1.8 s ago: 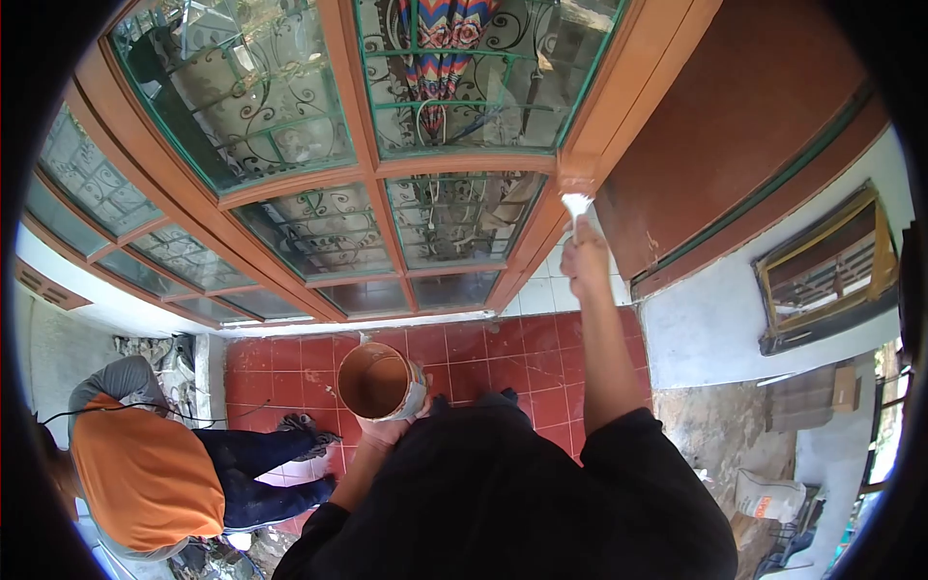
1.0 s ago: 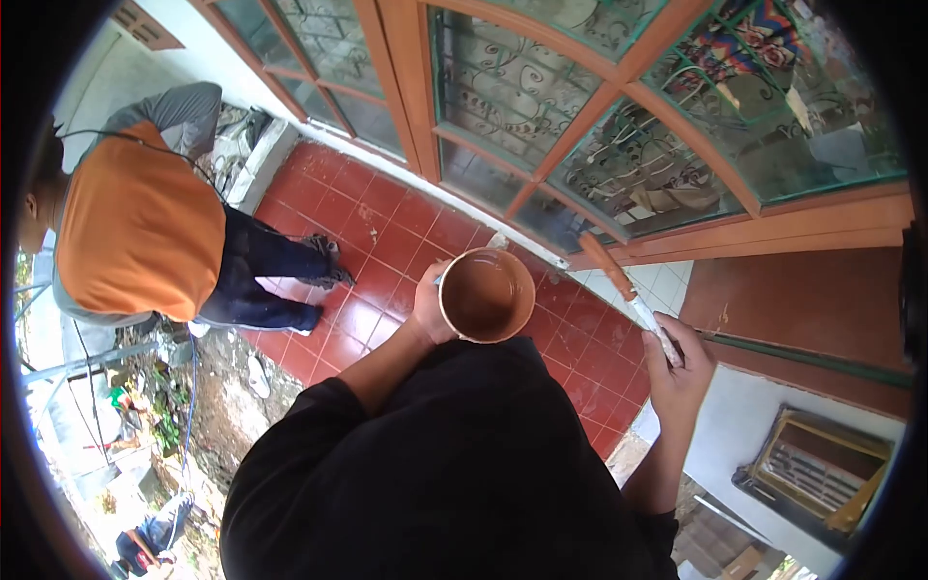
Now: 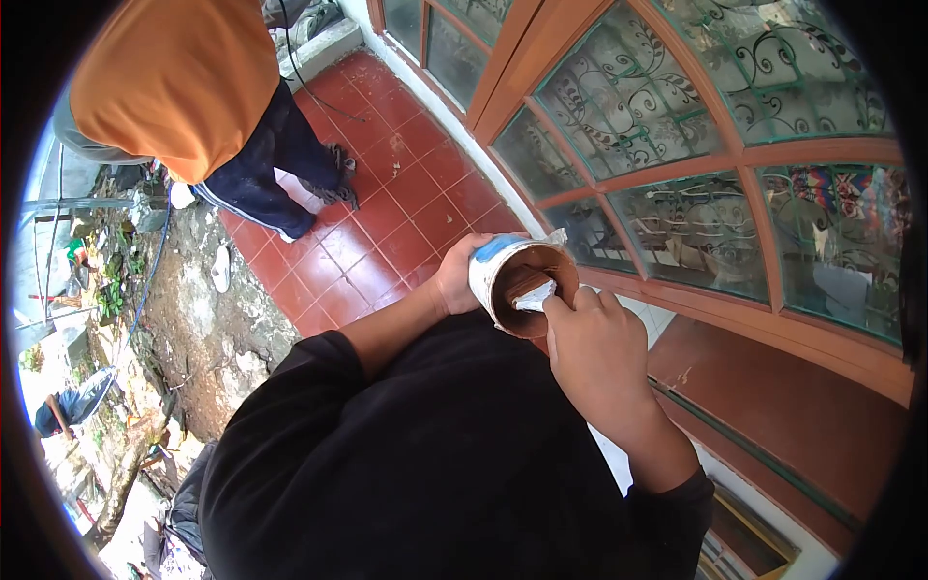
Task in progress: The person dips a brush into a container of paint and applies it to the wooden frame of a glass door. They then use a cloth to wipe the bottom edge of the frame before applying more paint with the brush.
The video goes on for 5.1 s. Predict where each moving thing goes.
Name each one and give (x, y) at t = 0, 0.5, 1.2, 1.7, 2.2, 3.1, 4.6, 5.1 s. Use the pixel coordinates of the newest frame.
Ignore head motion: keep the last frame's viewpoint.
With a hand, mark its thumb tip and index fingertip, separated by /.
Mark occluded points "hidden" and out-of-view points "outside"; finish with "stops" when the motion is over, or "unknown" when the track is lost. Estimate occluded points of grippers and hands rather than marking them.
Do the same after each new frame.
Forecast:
open can of brown paint: (523, 284) (515, 269) (577, 290) (597, 305) (600, 289) (606, 229) (597, 286) (581, 290)
white-handled paintbrush: (535, 296) (619, 310) (698, 359) (703, 349) (632, 311) (642, 306) (658, 325) (708, 351)
left hand: (491, 234)/(533, 237) (480, 229)/(520, 236) (573, 256)/(607, 280) (596, 283)/(616, 308) (606, 267)/(621, 292) (619, 207)/(622, 239) (608, 265)/(614, 289) (587, 264)/(602, 292)
right hand: (561, 326)/(564, 315) (636, 345)/(640, 325) (694, 391)/(688, 367) (686, 363)/(687, 361) (625, 315)/(625, 315) (635, 315)/(633, 316) (651, 332)/(651, 333) (695, 358)/(693, 359)

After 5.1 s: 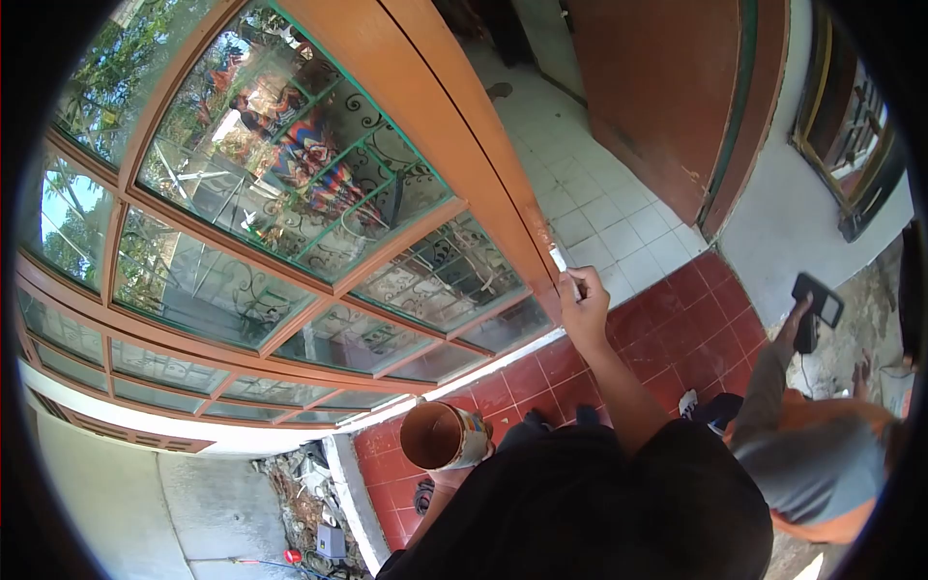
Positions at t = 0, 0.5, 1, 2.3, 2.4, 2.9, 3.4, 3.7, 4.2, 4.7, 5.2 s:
open can of brown paint: (444, 436) (451, 427) (461, 425) (449, 431) (449, 432) (447, 425) (449, 404) (449, 410) (467, 391) (502, 354) (516, 342)
white-handled paintbrush: (557, 257) (564, 271) (555, 267) (567, 309) (549, 290) (561, 312) (563, 311) (552, 296) (624, 358) (673, 452) (612, 522)
left hand: (420, 432)/(457, 412) (425, 424)/(471, 403) (431, 417)/(472, 401) (434, 420)/(472, 406) (434, 421)/(472, 407) (417, 383)/(455, 368) (439, 390)/(476, 379) (446, 389)/(467, 375) (470, 374)/(497, 361) (524, 344)/(557, 341) (511, 335)/(548, 343)
right hand: (565, 277)/(567, 278) (573, 286)/(578, 287) (565, 285)/(568, 287) (572, 321)/(572, 324) (562, 305)/(560, 309) (568, 317)/(568, 320) (569, 318)/(567, 321) (562, 309)/(559, 314) (623, 358)/(624, 364) (680, 443)/(669, 462) (608, 521)/(597, 528)

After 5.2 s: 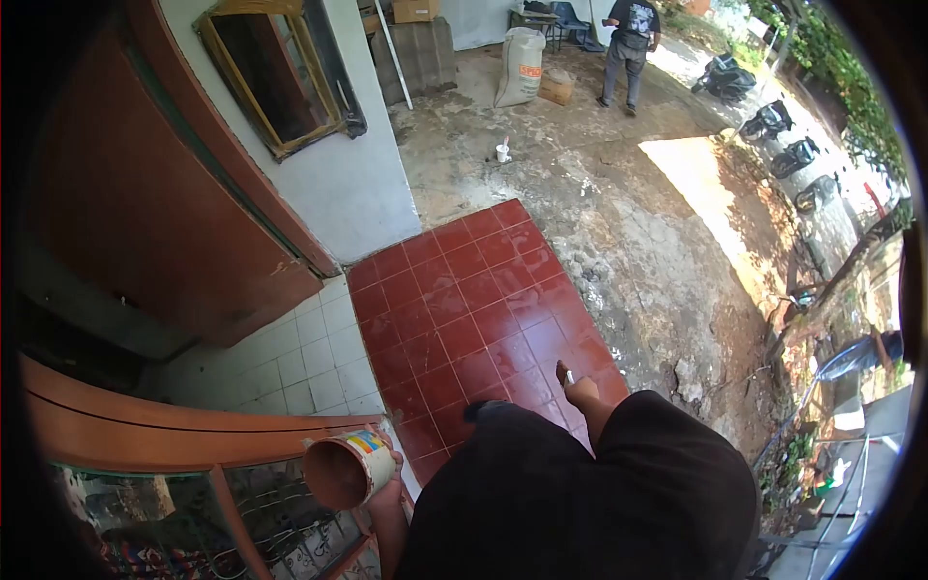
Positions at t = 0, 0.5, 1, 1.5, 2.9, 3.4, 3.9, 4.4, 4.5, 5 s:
open can of brown paint: (349, 468) (401, 465) (498, 386) (568, 347) (523, 416) (538, 412) (537, 425) (531, 425) (531, 423) (531, 407)
white-handled paintbrush: (567, 377) (619, 374) (710, 336) (756, 338) (642, 441) (629, 458) (603, 475) (655, 442) (687, 457) (800, 463)
left hand: (341, 471)/(355, 440) (396, 459)/(424, 438) (485, 378)/(523, 366) (547, 331)/(587, 332) (492, 383)/(524, 390) (506, 381)/(541, 388) (508, 398)/(544, 406) (501, 399)/(541, 409) (498, 398)/(539, 406) (494, 381)/(537, 384)
right hand: (565, 381)/(575, 390) (618, 388)/(616, 392) (714, 361)/(707, 355) (748, 368)/(747, 359) (646, 474)/(648, 473) (636, 487)/(639, 484) (607, 502)/(612, 501) (651, 484)/(647, 483) (668, 489)/(664, 488) (755, 496)/(754, 485)

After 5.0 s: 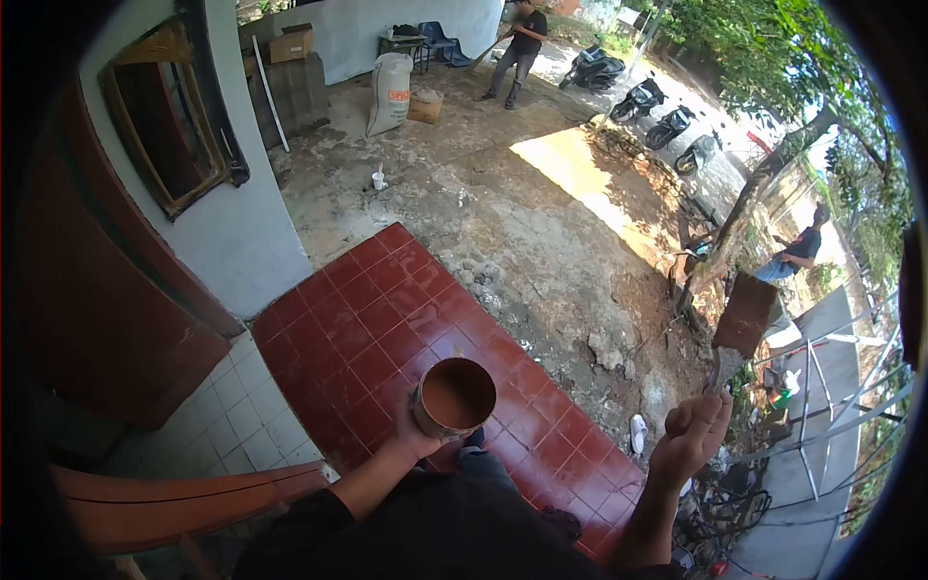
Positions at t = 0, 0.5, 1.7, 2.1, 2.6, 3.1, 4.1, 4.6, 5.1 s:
open can of brown paint: (454, 397) (453, 404) (524, 422) (479, 500) (471, 539) (543, 496) (635, 444) (633, 489) (619, 454)
white-handled paintbrush: (729, 355) (726, 385) (604, 430) (606, 508) (608, 427) (625, 397) (732, 464) (717, 462) (697, 424)
left hand: (412, 382)/(453, 376) (420, 396)/(461, 390) (506, 409)/(540, 407) (456, 502)/(491, 479) (447, 554)/(474, 517) (521, 506)/(545, 474) (628, 434)/(647, 427) (620, 483)/(643, 471) (610, 450)/(626, 436)
right hand: (698, 397)/(693, 391) (698, 383)/(696, 382) (590, 447)/(588, 449) (606, 522)/(607, 524) (605, 448)/(605, 450) (633, 425)/(632, 406) (725, 478)/(728, 476) (721, 478)/(724, 469) (702, 440)/(704, 431)

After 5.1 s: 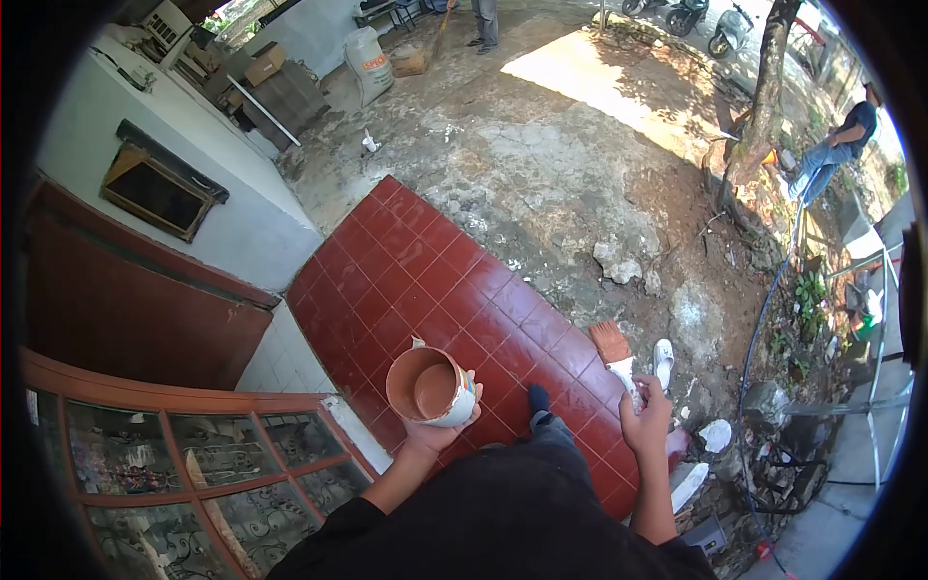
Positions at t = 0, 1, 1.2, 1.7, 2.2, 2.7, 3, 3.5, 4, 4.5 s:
open can of brown paint: (429, 386) (344, 349) (346, 346) (354, 339) (357, 328) (368, 335) (368, 340) (382, 342) (394, 340) (405, 344)
white-handled paintbrush: (621, 365) (364, 357) (354, 351) (357, 350) (385, 345) (388, 345) (388, 348) (407, 357) (442, 358) (445, 362)
left hand: (410, 378)/(447, 364) (324, 338)/(357, 334) (324, 338)/(360, 335) (328, 322)/(365, 321) (332, 310)/(372, 314) (337, 317)/(381, 321) (339, 322)/(381, 325) (352, 323)/(393, 327) (364, 319)/(410, 325) (377, 321)/(424, 331)
right hand: (629, 394)/(637, 378) (376, 397)/(379, 374) (369, 391)/(371, 369) (376, 392)/(375, 372) (402, 391)/(404, 373) (406, 390)/(408, 372) (406, 391)/(407, 373) (423, 401)/(426, 383) (455, 403)/(460, 384) (460, 410)/(466, 393)

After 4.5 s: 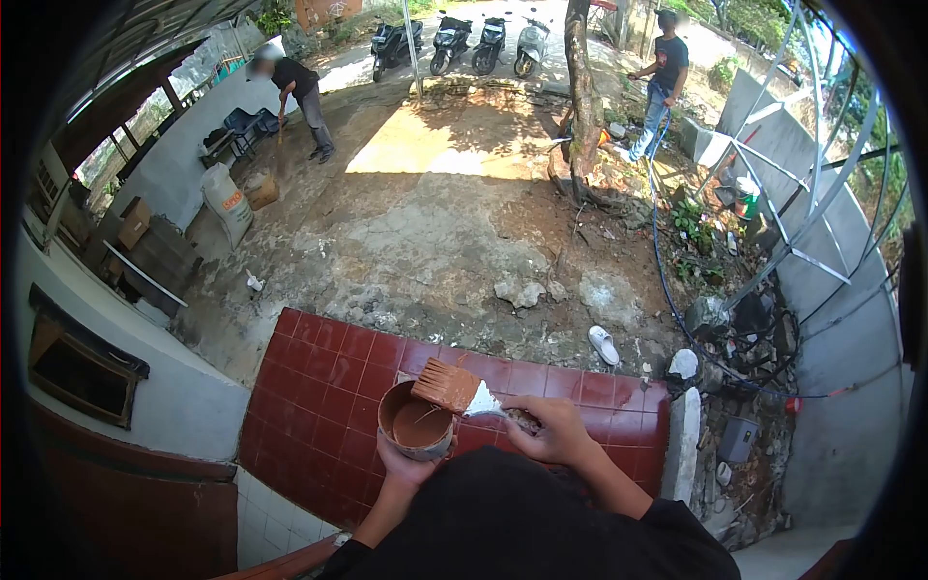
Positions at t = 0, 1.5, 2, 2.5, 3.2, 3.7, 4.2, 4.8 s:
open can of brown paint: (416, 420) (403, 426) (401, 425) (396, 440) (388, 475) (357, 492) (299, 551) outside
white-handled paintbrush: (477, 397) (453, 411) (415, 391) (372, 434) (384, 448) (360, 460) (276, 520) (226, 565)
left hand: (381, 414)/(427, 401) (365, 425)/(394, 407) (355, 424)/(384, 406) (351, 443)/(373, 420) (347, 495)/(362, 464) (335, 518)/(338, 493) (295, 577)/(284, 555) outside
right hand: (511, 425)/(509, 408) (491, 431)/(486, 410) (462, 401)/(453, 396) (406, 431)/(400, 425) (411, 425)/(396, 416) (384, 445)/(375, 434) (280, 516)/(284, 508) (224, 550)/(230, 550)

